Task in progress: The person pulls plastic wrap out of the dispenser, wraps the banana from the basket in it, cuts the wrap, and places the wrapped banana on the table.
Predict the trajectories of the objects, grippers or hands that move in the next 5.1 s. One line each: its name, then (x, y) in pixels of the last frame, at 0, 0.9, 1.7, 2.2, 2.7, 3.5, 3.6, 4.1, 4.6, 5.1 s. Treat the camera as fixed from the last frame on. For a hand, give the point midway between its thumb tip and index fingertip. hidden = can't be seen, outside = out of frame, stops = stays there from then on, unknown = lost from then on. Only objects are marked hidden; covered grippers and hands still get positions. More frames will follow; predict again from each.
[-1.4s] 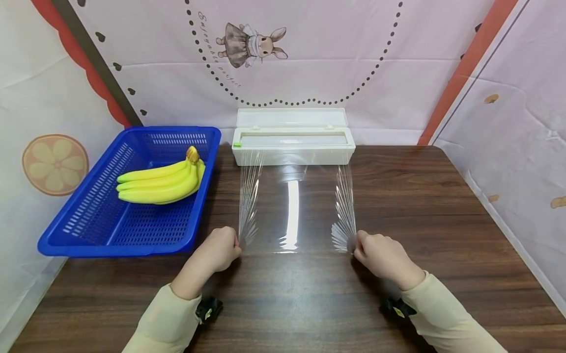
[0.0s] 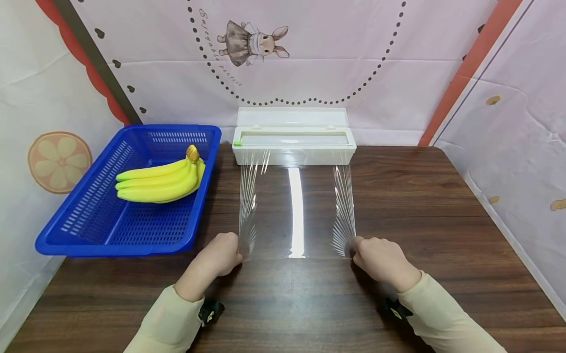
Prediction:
left hand: (230, 259) (231, 254) (230, 255) (230, 255) (229, 256) (231, 250) (232, 249) (236, 238) (238, 231) (240, 223)

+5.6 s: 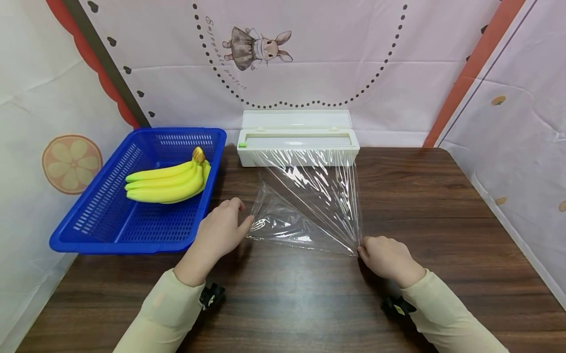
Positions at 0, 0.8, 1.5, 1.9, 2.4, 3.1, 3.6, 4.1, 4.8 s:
left hand: (244, 216) (238, 202) (232, 189) (230, 183) (224, 174) (221, 169) (219, 161) (213, 155) (200, 152)

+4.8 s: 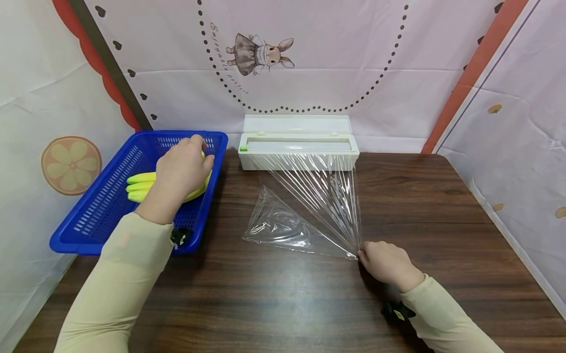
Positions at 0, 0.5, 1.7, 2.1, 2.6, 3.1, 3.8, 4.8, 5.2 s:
bunch of yellow bananas: (169, 184) (169, 184) (171, 183) (170, 183) (168, 182) (170, 183) (176, 183) (180, 184) (181, 179)
left hand: (203, 154) (198, 152) (200, 159) (197, 159) (197, 165) (193, 164) (180, 159) (168, 151) (168, 145)

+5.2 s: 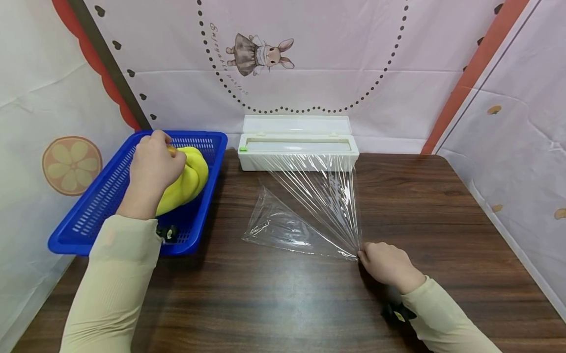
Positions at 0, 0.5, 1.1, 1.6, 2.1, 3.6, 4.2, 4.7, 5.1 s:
bunch of yellow bananas: (180, 180) (182, 175) (184, 168) (188, 164) (191, 162) (213, 160) (231, 160) (246, 164) (256, 166)
left hand: (167, 146) (169, 141) (172, 135) (176, 132) (179, 130) (205, 129) (226, 132) (244, 138) (258, 143)

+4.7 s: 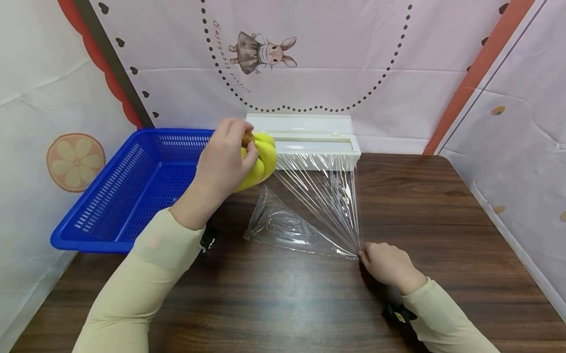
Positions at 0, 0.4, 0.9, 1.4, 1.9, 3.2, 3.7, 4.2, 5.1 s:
bunch of yellow bananas: (248, 162) (258, 164) (267, 168) (280, 174) (294, 180) (303, 190) (305, 191) (307, 190) (312, 191)
left hand: (246, 136) (260, 141) (273, 148) (291, 155) (311, 163) (329, 187) (332, 184) (337, 180) (348, 180)

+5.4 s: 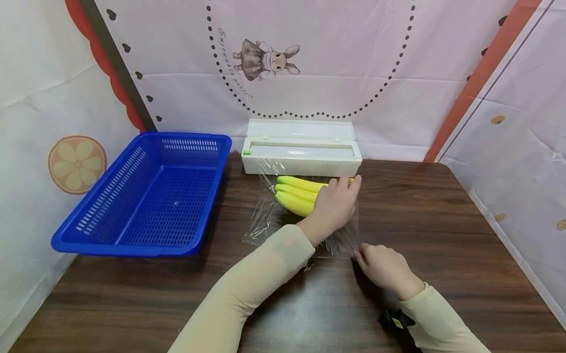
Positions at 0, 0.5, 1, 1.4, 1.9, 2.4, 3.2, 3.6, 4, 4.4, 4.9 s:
left hand: (354, 189) (353, 192) (352, 192) (348, 198) (340, 206) (330, 214) (314, 225) (308, 229) (298, 231) (289, 233) (275, 239)

